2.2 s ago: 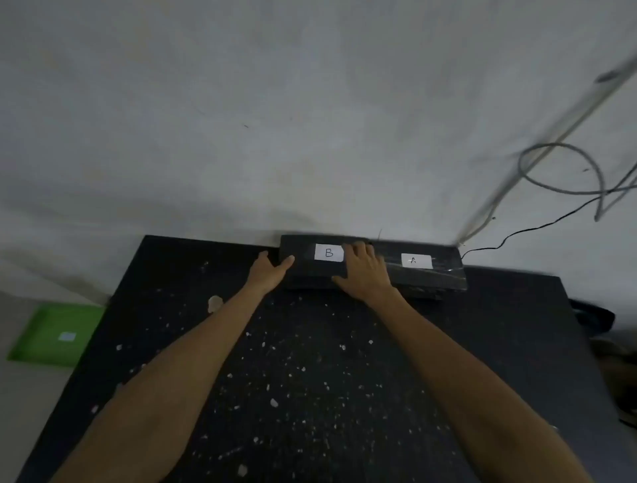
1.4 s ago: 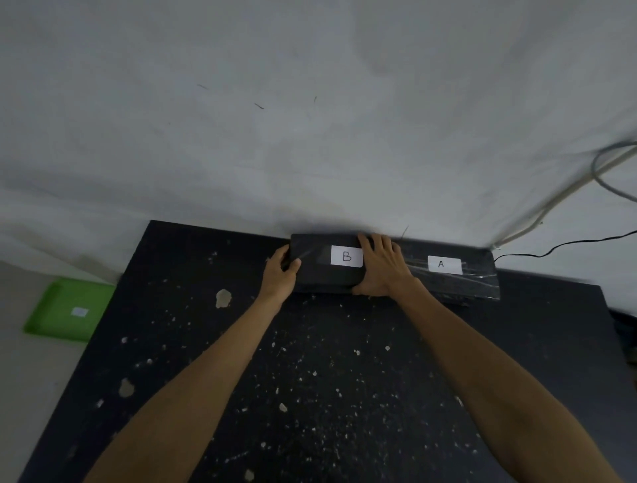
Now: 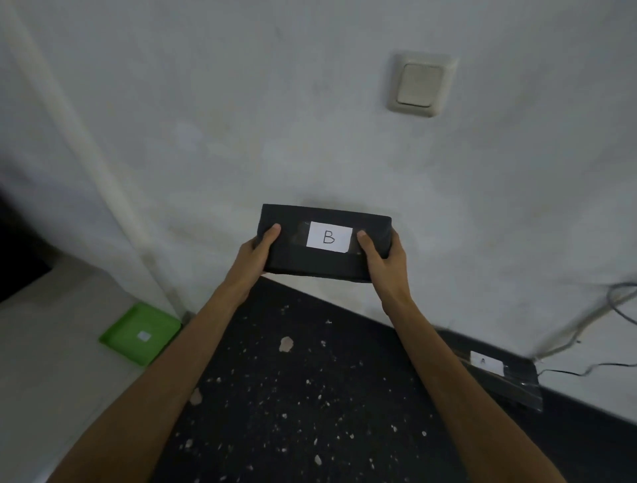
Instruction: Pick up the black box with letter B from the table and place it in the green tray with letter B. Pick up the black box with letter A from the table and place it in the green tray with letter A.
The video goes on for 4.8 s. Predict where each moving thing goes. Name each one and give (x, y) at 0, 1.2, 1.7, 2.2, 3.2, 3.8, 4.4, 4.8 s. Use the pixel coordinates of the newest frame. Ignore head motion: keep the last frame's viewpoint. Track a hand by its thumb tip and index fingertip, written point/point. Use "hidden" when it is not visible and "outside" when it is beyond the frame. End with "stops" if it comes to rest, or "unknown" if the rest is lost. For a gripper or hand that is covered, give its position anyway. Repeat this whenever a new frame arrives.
black box labeled B: (324, 243) (14, 274) (87, 279) (142, 314) (150, 325) stops
left hand: (278, 226)/(281, 235) outside (48, 273)/(42, 267) (114, 311)/(116, 305) (134, 318)/(136, 315) (95, 265)/(107, 261) (84, 303)/(111, 297) (228, 381)/(233, 385)
right hand: (362, 233)/(378, 223) (30, 259)/(65, 252) (93, 271)/(114, 272) (145, 314)/(156, 312) (151, 324)/(156, 324) (106, 273)/(122, 271) (75, 367)/(109, 359) outside/(243, 481)

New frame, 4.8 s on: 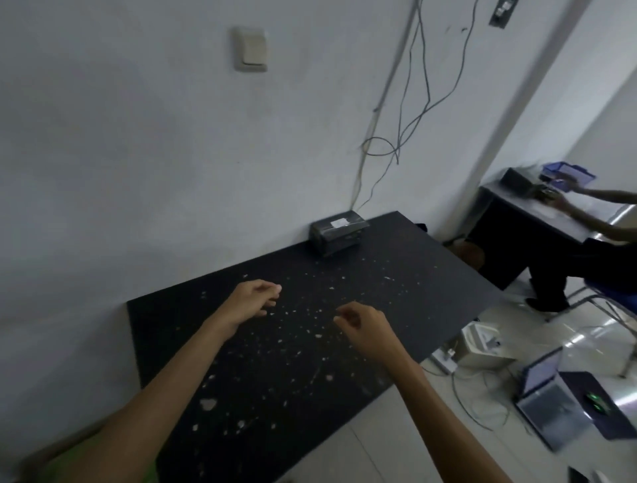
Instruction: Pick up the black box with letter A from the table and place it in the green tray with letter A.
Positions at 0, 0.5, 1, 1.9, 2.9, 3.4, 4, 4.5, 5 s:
black box labeled A: (338, 231) (338, 231) (338, 231) (349, 162) (393, 98) (305, 190) (59, 422) outside (40, 447)
left hand: (279, 288)/(281, 292) (332, 265)/(325, 268) (339, 227)/(314, 238) (359, 150)/(326, 155) (418, 89)/(356, 79) (326, 187)/(272, 190) (6, 462)/outside outside outside
right hand: (334, 319)/(334, 312) (379, 267)/(380, 270) (370, 224)/(376, 224) (375, 144)/(380, 150) (439, 89)/(448, 79) (344, 179)/(348, 154) (81, 401)/(121, 342) outside/(21, 409) (50, 429)/(74, 404)

